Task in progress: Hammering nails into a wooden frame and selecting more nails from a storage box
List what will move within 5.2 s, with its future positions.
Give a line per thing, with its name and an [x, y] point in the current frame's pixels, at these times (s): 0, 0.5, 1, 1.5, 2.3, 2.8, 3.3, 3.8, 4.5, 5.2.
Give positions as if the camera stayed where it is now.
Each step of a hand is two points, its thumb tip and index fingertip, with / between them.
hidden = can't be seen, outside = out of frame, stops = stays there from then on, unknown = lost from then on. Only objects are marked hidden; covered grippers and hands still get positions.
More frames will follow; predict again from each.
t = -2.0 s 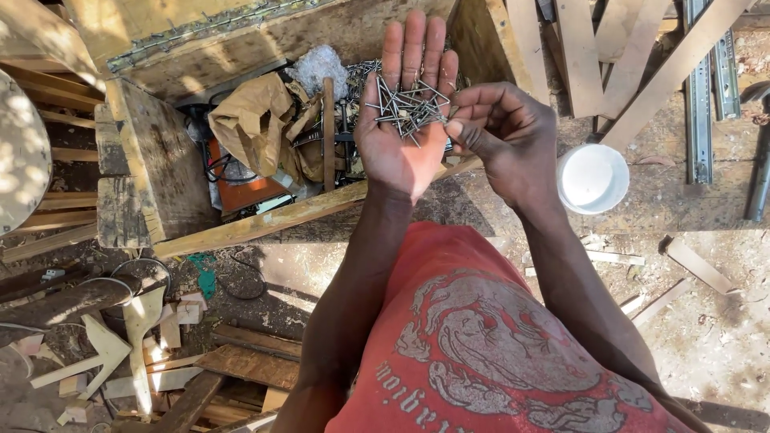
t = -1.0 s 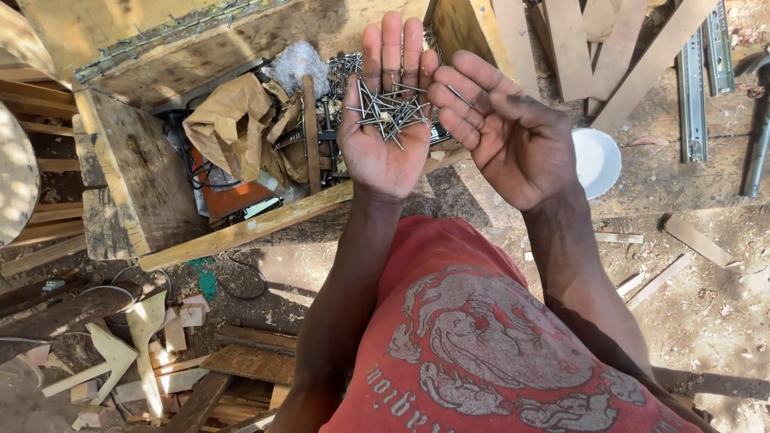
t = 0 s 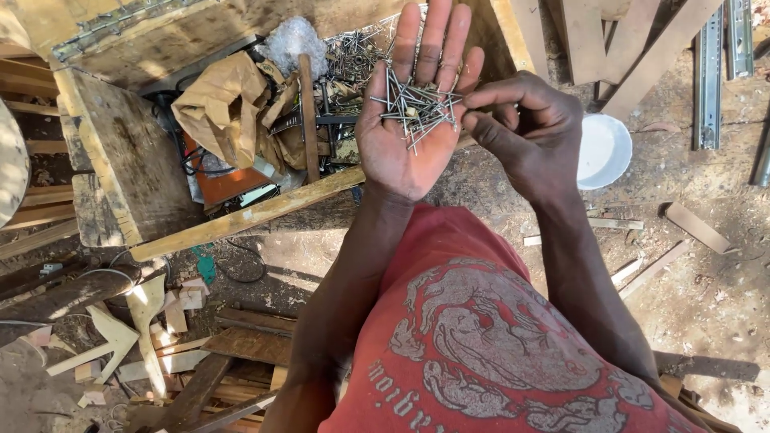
handful of mixed nails: [416, 107] [425, 108] [428, 103] [439, 111] [443, 120] [443, 117] [449, 111] [442, 112] [442, 113] [442, 121]
left hand: [380, 62]/[415, 9] [401, 63]/[446, 17] [401, 64]/[442, 20] [421, 70]/[473, 40] [432, 89]/[482, 61] [421, 82]/[462, 39] [422, 77]/[462, 28] [417, 80]/[459, 34] [415, 82]/[453, 39] [425, 86]/[466, 41]
right hand: [461, 116]/[470, 97] [454, 102]/[456, 88] [473, 118]/[450, 105] [456, 121]/[457, 113] [461, 128]/[458, 117] [530, 111]/[510, 111] [482, 106]/[490, 106] [443, 136]/[462, 112] [483, 122]/[475, 128] [451, 113]/[464, 120]

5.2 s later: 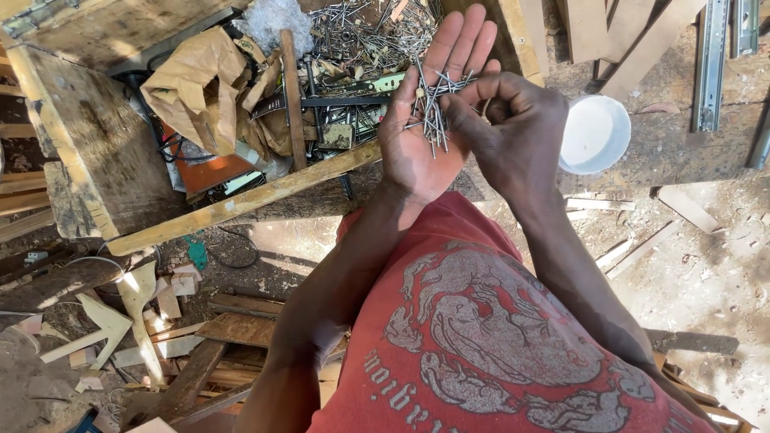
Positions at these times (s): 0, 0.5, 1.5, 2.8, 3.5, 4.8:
handful of mixed nails: [433, 106] [438, 104] [435, 120] [436, 114] [432, 117] [414, 113]
small bundle of long nails: hidden hidden hidden hidden [513, 110] [490, 107]
left hand: [415, 68]/[460, 17] [413, 64]/[461, 15] [430, 72]/[475, 32] [418, 70]/[464, 20] [413, 75]/[459, 25] [383, 76]/[417, 23]
right hand: [443, 98]/[456, 105] [502, 89]/[498, 77] [442, 121]/[441, 111] [467, 96]/[476, 78] [530, 87]/[499, 93] [482, 121]/[479, 115]

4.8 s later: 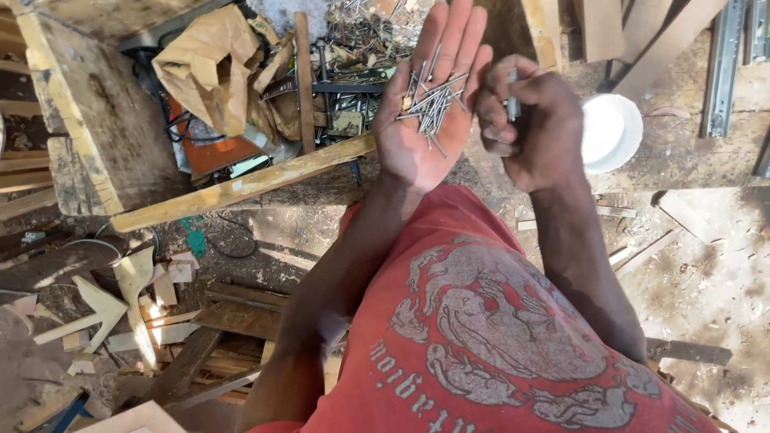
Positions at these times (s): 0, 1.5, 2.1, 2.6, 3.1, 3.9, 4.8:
handful of mixed nails: [432, 102] [426, 98] [426, 104] [418, 102] [329, 96] [404, 105] [409, 106]
small bundle of long nails: [511, 99] hidden [476, 97] hidden hidden hidden [498, 86]
left hand: [404, 63]/[441, 12] [410, 69]/[454, 21] [404, 69]/[443, 27] [388, 65]/[419, 28] [287, 68]/[306, 83] [376, 63]/[408, 61] [379, 61]/[421, 11]
right hand: [502, 113]/[500, 106] [433, 116]/[435, 113] [472, 92]/[470, 104] [528, 61]/[525, 108] [480, 85]/[466, 87] [431, 115]/[438, 98] [486, 105]/[467, 90]

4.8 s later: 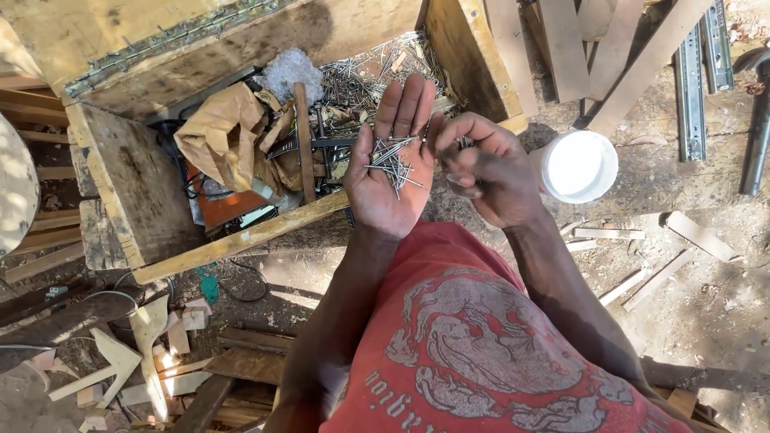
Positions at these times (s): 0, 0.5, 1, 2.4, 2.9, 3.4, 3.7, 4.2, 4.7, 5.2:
small bundle of long nails: [464, 143] hidden hidden [576, 154] [533, 142] [492, 131] [468, 124] [356, 130] [265, 135] [236, 81]
right hand: [456, 160]/[439, 148] [426, 141]/[427, 144] [420, 161]/[426, 152] [592, 136]/[573, 140] [545, 133]/[548, 142] [536, 95]/[535, 101] [484, 83]/[468, 94] [374, 135]/[359, 100] [405, 129]/[397, 122] [390, 145]/[376, 129]

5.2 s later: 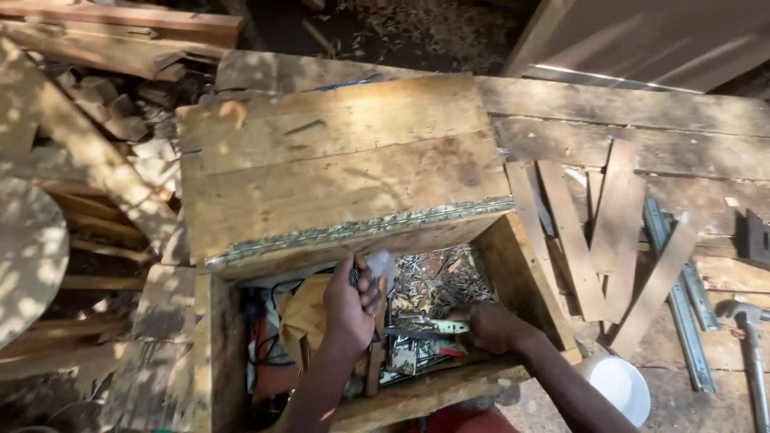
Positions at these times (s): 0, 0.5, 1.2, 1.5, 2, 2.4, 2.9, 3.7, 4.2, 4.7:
small bundle of long nails: [356, 278] [336, 272] [325, 269] [320, 266] [313, 256] [308, 252] [310, 253] [317, 259] stops
left hand: [350, 258]/[360, 269] [329, 256]/[337, 257] [318, 258]/[324, 254] [312, 257]/[317, 253] [294, 246]/[308, 242] [299, 243]/[309, 238] [300, 246]/[312, 239] [312, 251]/[319, 243] [314, 252]/[319, 245] [308, 250]/[316, 242]
right hand: [456, 339]/[442, 320] [464, 290]/[452, 280] [454, 291]/[462, 288] [457, 277]/[457, 278] [453, 277]/[451, 274] [462, 273]/[455, 270] [450, 291]/[451, 284] [448, 291]/[438, 279] [433, 297]/[443, 292] [451, 280]/[432, 280]

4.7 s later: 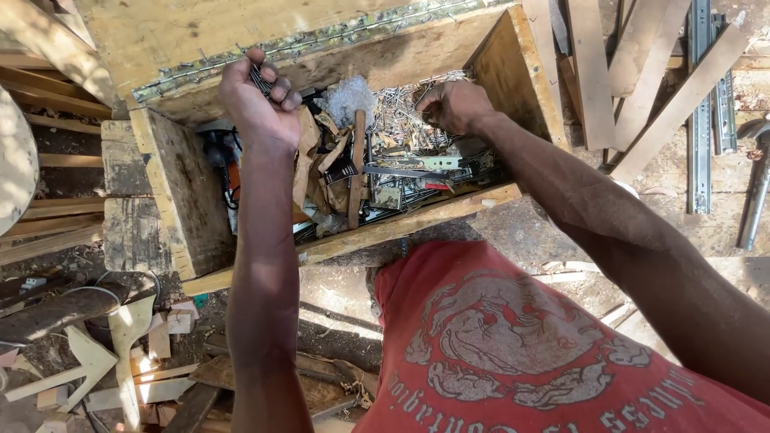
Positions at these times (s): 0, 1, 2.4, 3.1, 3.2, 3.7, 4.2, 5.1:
small bundle of long nails: [261, 79] [363, 106] [418, 118] [528, 219] [543, 233] hidden hidden hidden
metal claw hammer: [759, 183] [759, 183] [759, 183] [759, 183] [759, 183] outside [767, 182] outside
left hand: [251, 68]/[258, 56] [354, 81]/[375, 87] [409, 89]/[422, 80] [547, 187]/[528, 210] [558, 215]/[553, 236] [563, 271]/[551, 287] [578, 286]/[571, 298] outside
right hand: [438, 110]/[416, 112] [385, 103]/[384, 103] [472, 96]/[461, 91] [655, 190]/[664, 175] [687, 205]/[686, 193] [769, 242]/outside [768, 209]/[749, 213] outside

